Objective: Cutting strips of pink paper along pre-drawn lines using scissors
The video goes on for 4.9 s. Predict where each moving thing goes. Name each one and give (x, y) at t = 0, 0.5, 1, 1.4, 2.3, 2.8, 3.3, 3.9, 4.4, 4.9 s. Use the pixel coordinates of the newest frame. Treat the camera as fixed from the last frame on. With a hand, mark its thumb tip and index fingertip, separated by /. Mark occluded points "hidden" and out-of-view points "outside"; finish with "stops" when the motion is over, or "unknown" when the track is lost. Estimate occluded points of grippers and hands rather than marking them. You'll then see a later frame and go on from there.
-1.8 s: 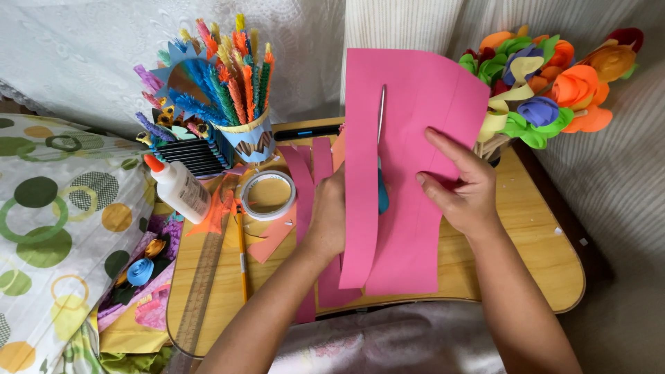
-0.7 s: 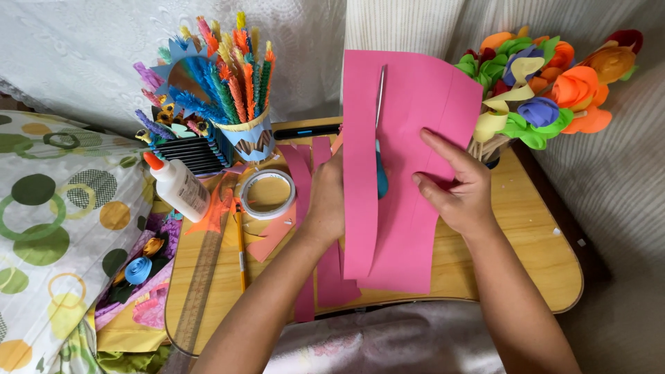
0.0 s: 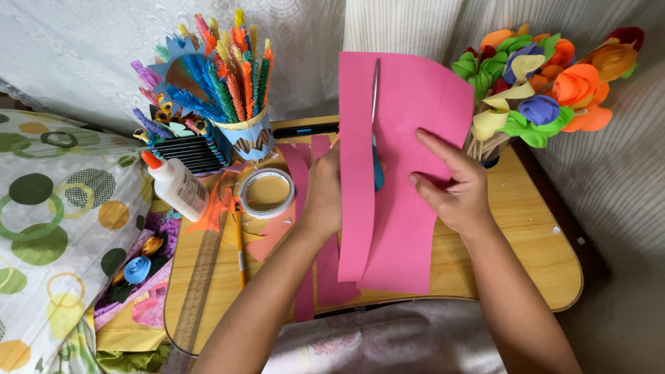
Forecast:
blue-handled scissors: (374, 135) (370, 128) (368, 127) (349, 129) (311, 222) (354, 264) (361, 262) (366, 262) (373, 266) (370, 266)
pink paper sheet: (402, 164) (397, 165) (398, 168) (402, 169) (429, 119) (437, 69) (431, 86) (420, 99) (424, 103) (423, 105)
left hand: (375, 168)/(365, 169) (373, 155)/(365, 158) (374, 154)/(364, 155) (352, 158)/(346, 160) (298, 267)/(317, 228) (352, 304)/(352, 262) (367, 296)/(355, 247) (370, 298)/(362, 248) (379, 303)/(369, 254) (379, 302)/(368, 254)
right hand: (413, 176)/(420, 135) (408, 178)/(414, 137) (407, 175)/(410, 135) (407, 170)/(410, 139) (432, 135)/(448, 102) (453, 77)/(480, 11) (455, 95)/(474, 4) (438, 106)/(457, 24) (441, 108)/(460, 34) (439, 109)/(458, 33)

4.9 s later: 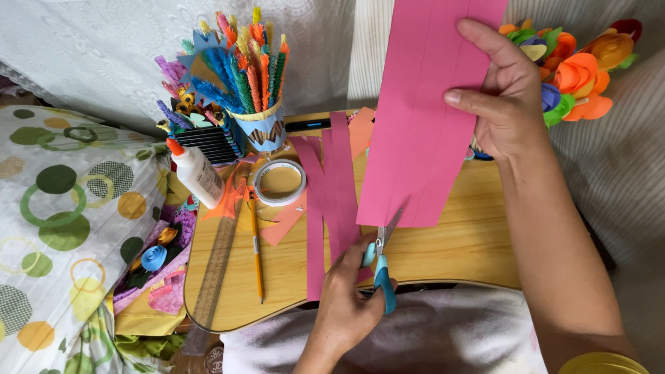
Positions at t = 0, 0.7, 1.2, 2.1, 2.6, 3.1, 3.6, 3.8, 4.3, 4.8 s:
pink paper sheet: (431, 93) (429, 97) (428, 97) (427, 100) (417, 108) (415, 108) (411, 114) (410, 116) (409, 117) (414, 125)
left hand: (389, 281)/(378, 236) (388, 282)/(377, 239) (388, 284)/(377, 237) (390, 287)/(387, 258) (392, 287)/(383, 255) (390, 287)/(382, 252) (390, 285)/(380, 276) (390, 284)/(384, 266) (388, 280)/(387, 264) (392, 277)/(382, 268)
right hand: (446, 96)/(464, 26) (443, 100)/(460, 30) (443, 100)/(460, 30) (442, 104)/(461, 34) (428, 119)/(446, 51) (428, 119)/(446, 52) (420, 130)/(438, 66) (419, 131)/(437, 68) (418, 132)/(437, 70) (422, 145)/(438, 88)

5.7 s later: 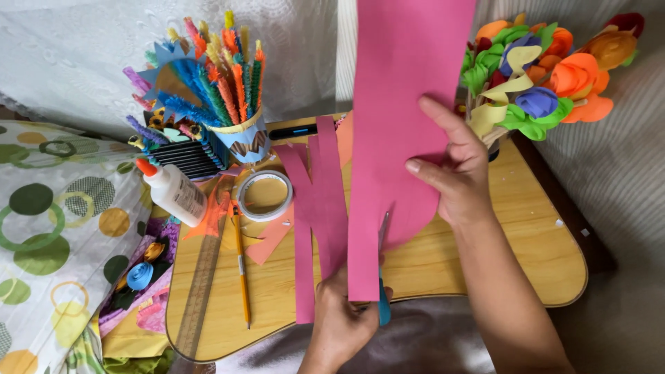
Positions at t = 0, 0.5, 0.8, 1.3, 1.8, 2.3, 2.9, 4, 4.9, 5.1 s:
blue-handled scissors: (381, 266) (378, 261) (375, 259) (370, 256) (368, 255) (364, 253) (365, 257) (364, 258) (361, 251) (361, 251)
pink paper sheet: (400, 137) (397, 137) (396, 137) (385, 139) (380, 142) (372, 153) (376, 155) (374, 164) (365, 166) (363, 167)
left hand: (368, 295)/(377, 276) (368, 294)/(379, 275) (375, 286)/(376, 271) (379, 280)/(368, 258) (377, 280)/(372, 266) (373, 278)/(366, 267) (378, 286)/(370, 280) (375, 280)/(360, 278) (377, 277)/(370, 266) (373, 274)/(368, 263)
right hand: (408, 163)/(426, 104) (404, 166)/(422, 108) (402, 167)/(420, 108) (391, 175)/(406, 117) (390, 180)/(402, 122) (381, 187)/(391, 129) (386, 191)/(393, 134) (384, 199)/(390, 134) (381, 203)/(382, 136) (380, 204)/(381, 136)

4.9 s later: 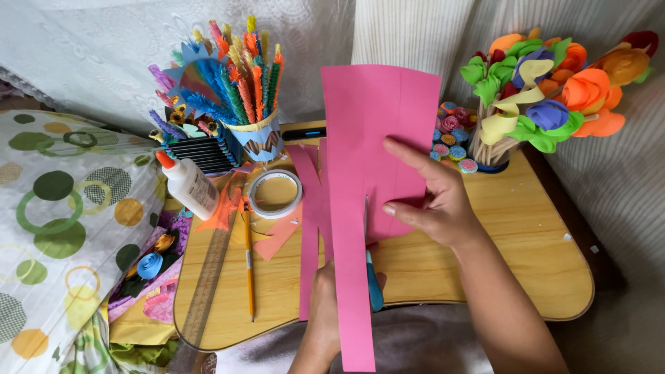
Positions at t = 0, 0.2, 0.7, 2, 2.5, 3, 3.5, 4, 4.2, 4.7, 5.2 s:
blue-handled scissors: (368, 252) (367, 252) (370, 257) (368, 248) (371, 246) (371, 238) (370, 235) (369, 228) (369, 226) (376, 199) (381, 183)
pink paper sheet: (376, 168) (374, 169) (378, 175) (376, 183) (379, 179) (382, 178) (381, 178) (381, 180) (379, 179) (390, 167) (397, 160)
left hand: (383, 278)/(376, 267) (378, 276)/(375, 265) (370, 290)/(371, 284) (361, 267)/(373, 282) (374, 270)/(375, 271) (378, 262)/(373, 249) (372, 269)/(372, 262) (379, 251)/(371, 239) (379, 248)/(364, 246) (383, 229)/(369, 224) (380, 208)/(374, 208)
right hand: (390, 205)/(394, 140) (389, 206)/(393, 140) (391, 199)/(392, 151) (385, 204)/(387, 153) (389, 202)/(392, 151) (386, 201)/(393, 146) (387, 201)/(392, 147) (384, 205)/(388, 150) (385, 205)/(388, 149) (391, 191)/(398, 136) (395, 181)/(404, 127)

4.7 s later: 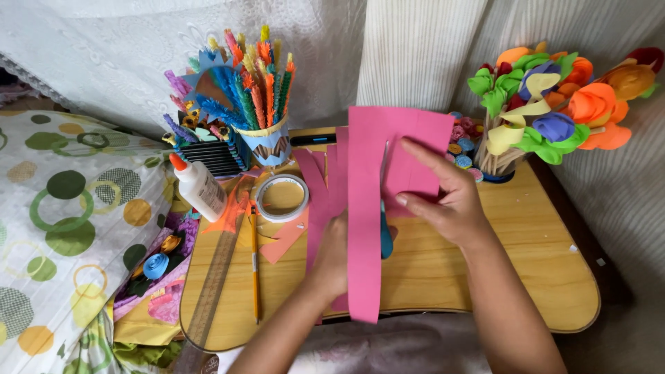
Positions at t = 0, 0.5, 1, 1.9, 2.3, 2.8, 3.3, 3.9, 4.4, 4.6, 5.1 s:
blue-handled scissors: (382, 204) (388, 188) (389, 184) (386, 173) (385, 166) (385, 163) (374, 149) (333, 175) (330, 144) (361, 153) (321, 169)
pink paper sheet: (397, 172) (404, 166) (407, 162) (402, 164) (402, 164) (406, 164) (396, 161) (431, 132) (394, 182) (390, 184) (383, 177)
pink paper strip: hidden hidden hidden hidden hidden (368, 201) (357, 202) (348, 209) stops
left hand: (388, 234)/(375, 228) (386, 213)/(380, 212) (389, 214)/(384, 210) (383, 203)/(378, 200) (383, 199)/(379, 197) (383, 197)/(380, 197) (377, 178)/(379, 176) (319, 167)/(320, 169) (354, 168)/(353, 161) (379, 187)/(367, 165) (348, 194)/(335, 184)
right hand: (398, 196)/(406, 143) (402, 187)/(412, 134) (404, 180)/(412, 132) (400, 182)/(406, 134) (399, 183)/(401, 136) (398, 182)/(402, 136) (396, 185)/(389, 146) (414, 164)/(414, 143) (411, 172)/(411, 146) (403, 172)/(408, 139) (394, 193)/(395, 144)

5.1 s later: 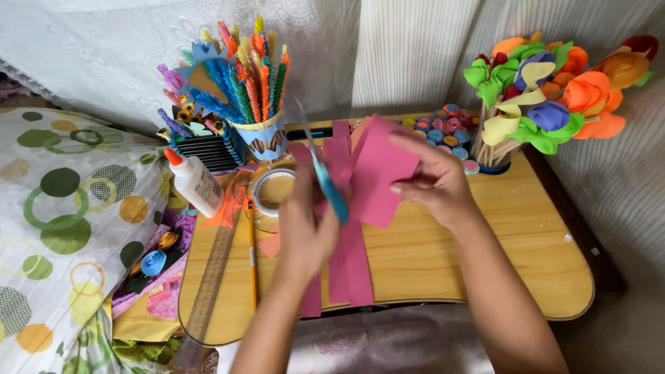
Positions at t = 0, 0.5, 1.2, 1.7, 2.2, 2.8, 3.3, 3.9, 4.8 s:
blue-handled scissors: (318, 164) (355, 268) (371, 256) (371, 256) (371, 255) (370, 253) (371, 256) stops
pink paper sheet: (380, 171) (399, 159) (397, 172) (394, 172) (389, 179) (384, 182) (388, 178) (385, 182) (383, 183)
left hand: (345, 188)/(332, 179) (352, 302)/(355, 277) (376, 287)/(369, 259) (368, 289)/(369, 263) (376, 284)/(370, 268) (375, 280)/(372, 259) (374, 284)/(372, 255) (383, 279)/(365, 280) (384, 278)/(364, 262)
right hand: (392, 187)/(391, 137) (415, 183)/(422, 123) (410, 196)/(412, 136) (410, 198)/(410, 139) (403, 204)/(402, 146) (400, 208)/(393, 152) (399, 204)/(400, 139) (394, 211)/(392, 146) (390, 213)/(388, 149)

